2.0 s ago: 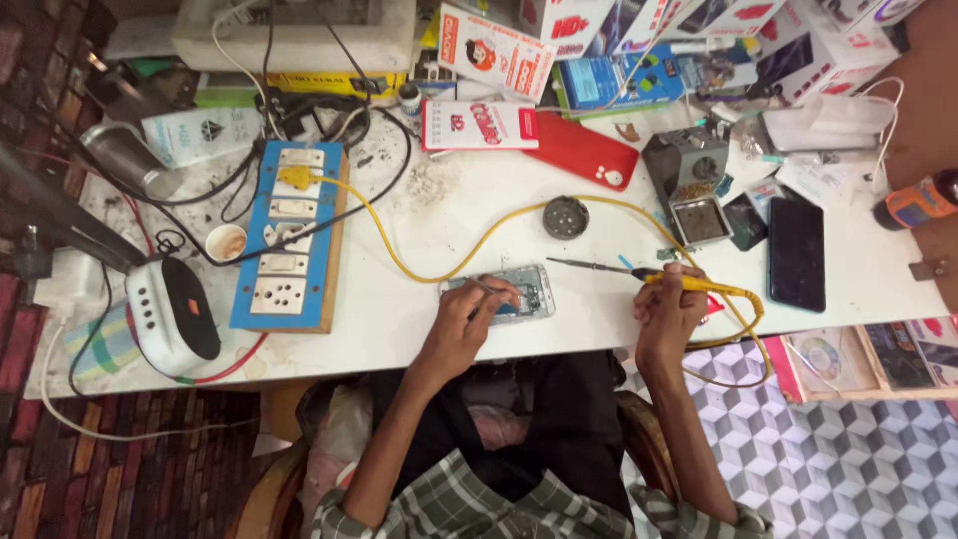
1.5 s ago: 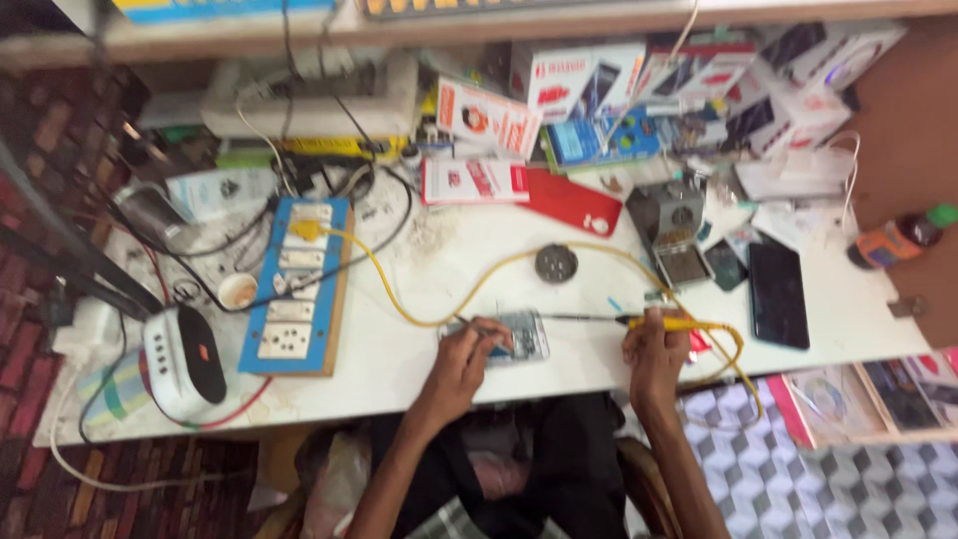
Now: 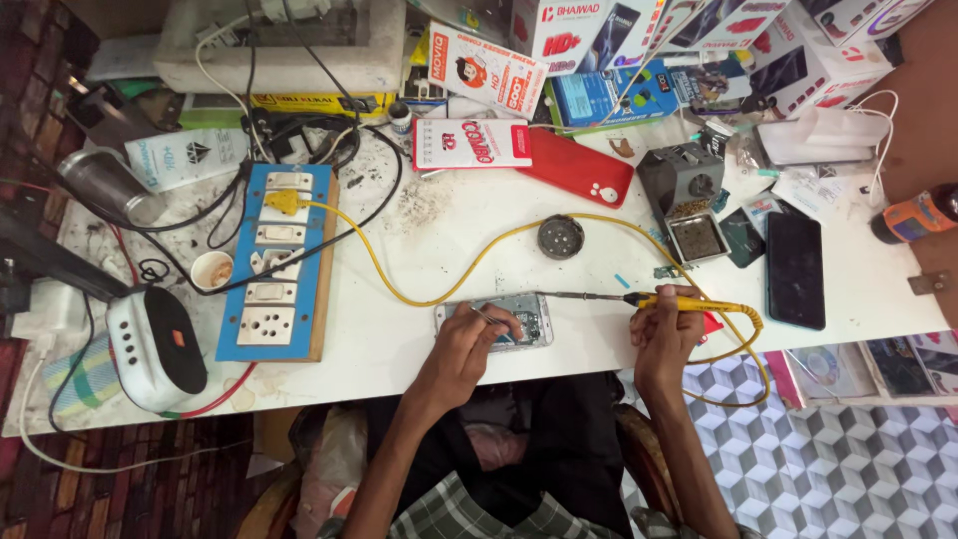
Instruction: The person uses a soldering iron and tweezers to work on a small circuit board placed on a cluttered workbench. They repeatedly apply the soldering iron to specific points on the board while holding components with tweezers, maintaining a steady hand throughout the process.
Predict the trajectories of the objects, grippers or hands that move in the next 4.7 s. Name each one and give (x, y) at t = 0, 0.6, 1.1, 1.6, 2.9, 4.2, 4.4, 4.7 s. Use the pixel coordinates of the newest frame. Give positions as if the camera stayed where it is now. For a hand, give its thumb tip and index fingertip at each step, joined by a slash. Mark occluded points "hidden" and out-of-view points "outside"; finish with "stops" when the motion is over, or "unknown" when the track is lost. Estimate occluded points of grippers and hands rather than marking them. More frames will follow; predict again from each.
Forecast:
yellow soldering iron: (644, 299) (654, 304) (653, 309) (645, 313) (643, 306) (652, 321) stops
left hand: (499, 323)/(508, 336) (500, 331)/(506, 340) (500, 331)/(509, 340) (499, 329)/(501, 345) (498, 327)/(501, 341) (499, 330)/(493, 346) (498, 328)/(485, 346) (501, 329)/(511, 338)
right hand: (670, 286)/(662, 293) (682, 291)/(676, 298) (675, 294)/(676, 304) (664, 296)/(664, 307) (664, 288)/(666, 300) (669, 304)/(675, 310) stops

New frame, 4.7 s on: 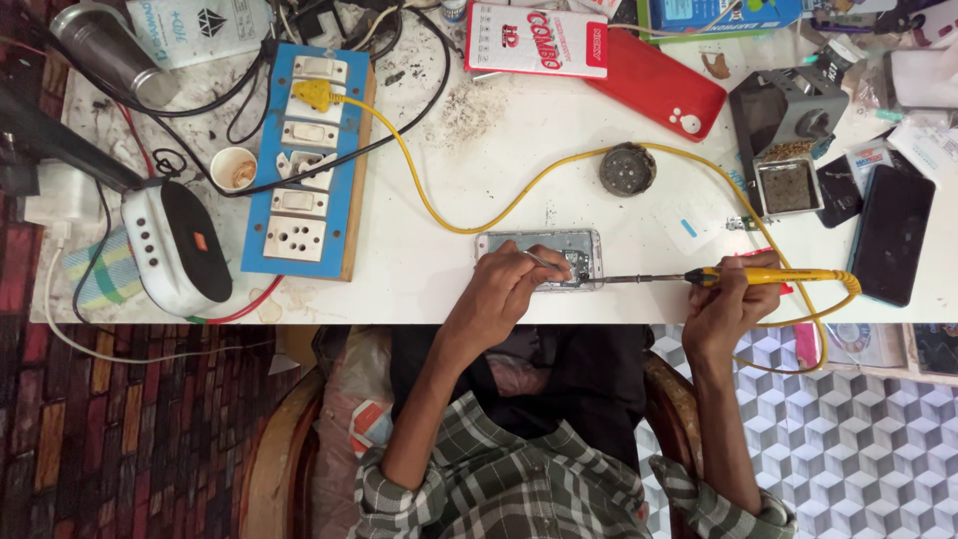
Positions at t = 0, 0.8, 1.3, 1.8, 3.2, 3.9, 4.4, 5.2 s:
yellow soldering iron: (707, 275) (712, 277) (712, 269) (711, 269) (720, 261) (706, 251) stops
thin metal tweezers: (542, 262) (540, 258) (541, 257) (543, 258) (536, 256) (530, 247) (525, 240) (540, 244)
left hand: (542, 271)/(551, 282) (541, 267)/(523, 284) (541, 268)/(535, 283) (543, 268)/(540, 280) (546, 262)/(553, 276) (538, 255)/(553, 255) (540, 254)/(554, 247) (552, 260)/(567, 251)
right hand: (733, 260)/(740, 266) (736, 261)/(741, 276) (736, 252)/(743, 264) (742, 250)/(743, 260) (749, 245)/(747, 258) (736, 236)/(732, 247) (733, 233)/(722, 246) (733, 231)/(725, 244)

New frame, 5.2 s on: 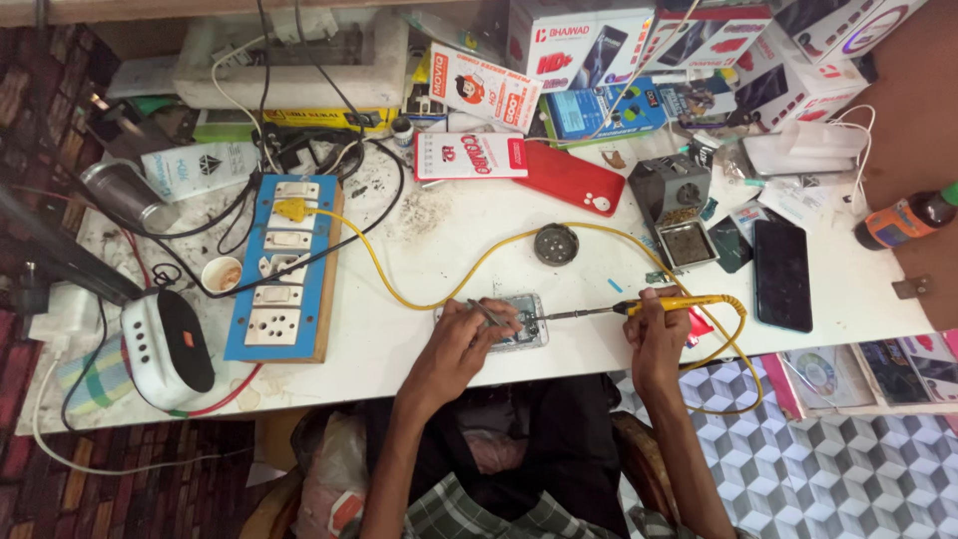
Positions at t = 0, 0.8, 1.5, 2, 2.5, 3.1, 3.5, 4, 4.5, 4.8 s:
yellow soldering iron: (630, 307) (629, 305) (631, 303) (632, 309) (643, 304) (654, 302) (651, 296) (641, 308) stops
left hand: (497, 325)/(510, 317) (500, 319)/(506, 330) (495, 316)/(504, 326) (498, 314)/(505, 325) (492, 321)/(503, 333) stops
right hand: (650, 290)/(648, 303) (649, 289)/(644, 300) (652, 290)/(651, 300) (653, 293)/(651, 304) (665, 292)/(658, 301) (679, 290)/(672, 298) (677, 287)/(667, 298) (659, 293)/(662, 300) stops

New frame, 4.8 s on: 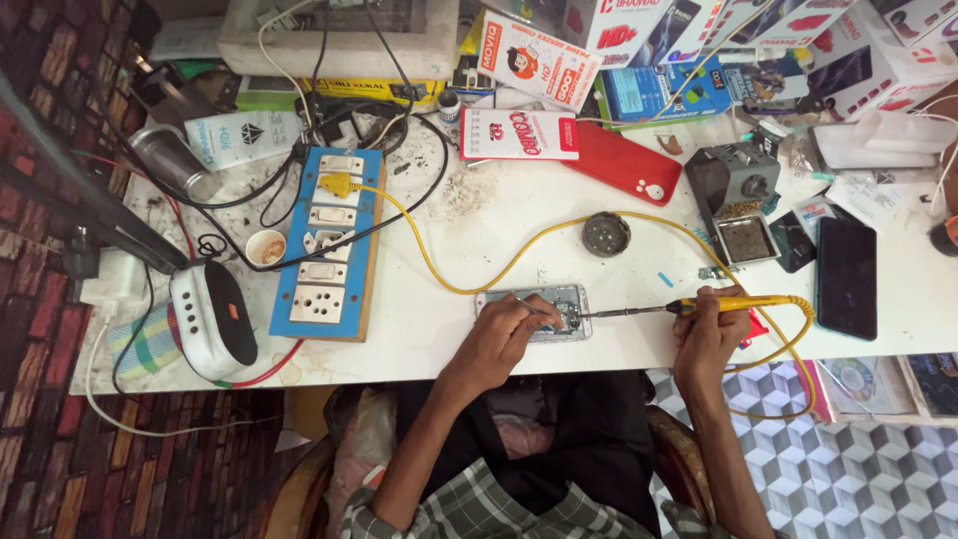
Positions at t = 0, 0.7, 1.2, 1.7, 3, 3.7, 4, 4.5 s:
left hand: (541, 314)/(551, 325) (544, 315)/(551, 325) (538, 314)/(548, 321) (535, 314)/(549, 316) (523, 306)/(540, 314) (522, 300)/(541, 294) (529, 306)/(538, 310) (531, 312)/(545, 313)

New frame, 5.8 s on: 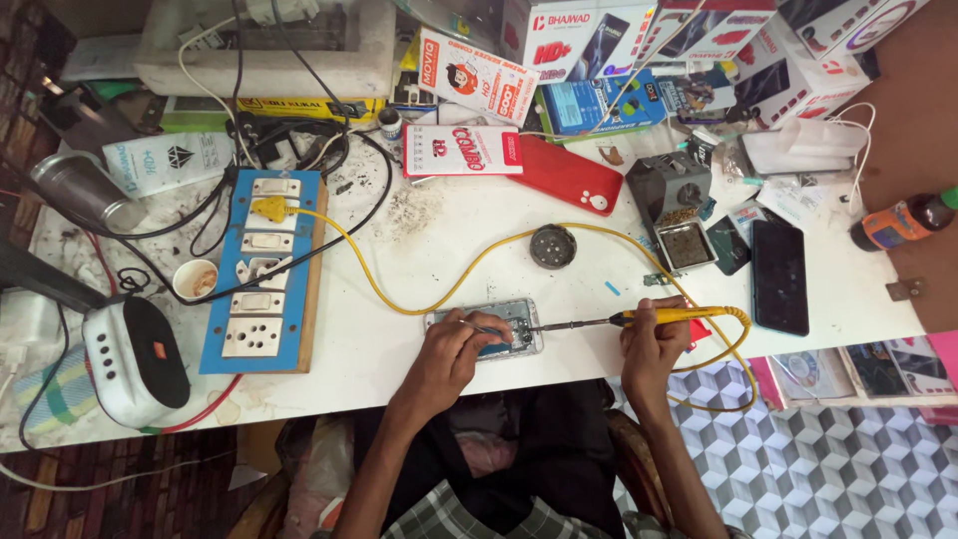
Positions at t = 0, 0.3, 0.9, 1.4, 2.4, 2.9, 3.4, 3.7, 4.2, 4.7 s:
yellow soldering iron: (627, 317) (647, 309) (636, 309) stops
right hand: (647, 299)/(648, 312) (670, 291)/(672, 303) (655, 287)/(660, 304) (654, 286)/(654, 302) (658, 294)/(661, 306) (660, 293)/(663, 307) (660, 291)/(662, 307) (661, 293)/(662, 307) (662, 290)/(665, 304) (657, 290)/(657, 306)

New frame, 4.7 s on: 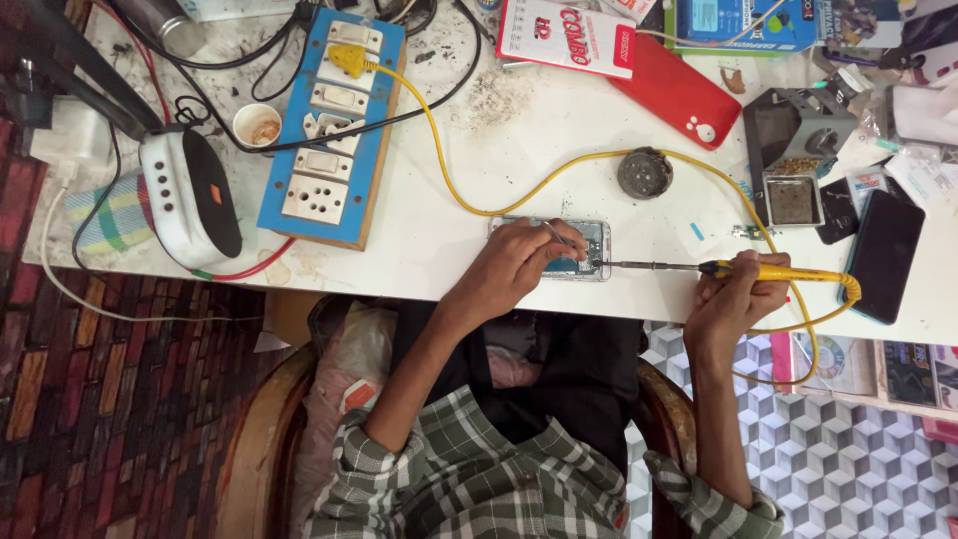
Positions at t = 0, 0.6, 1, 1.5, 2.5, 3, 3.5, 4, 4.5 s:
right hand: (751, 251)/(744, 269) (752, 252)/(748, 268) (742, 253)/(745, 267) (746, 257)/(745, 270) (746, 256)/(750, 268) (755, 249)/(746, 266) (763, 250)/(746, 258) (759, 246)/(741, 254) (754, 242)/(734, 251)

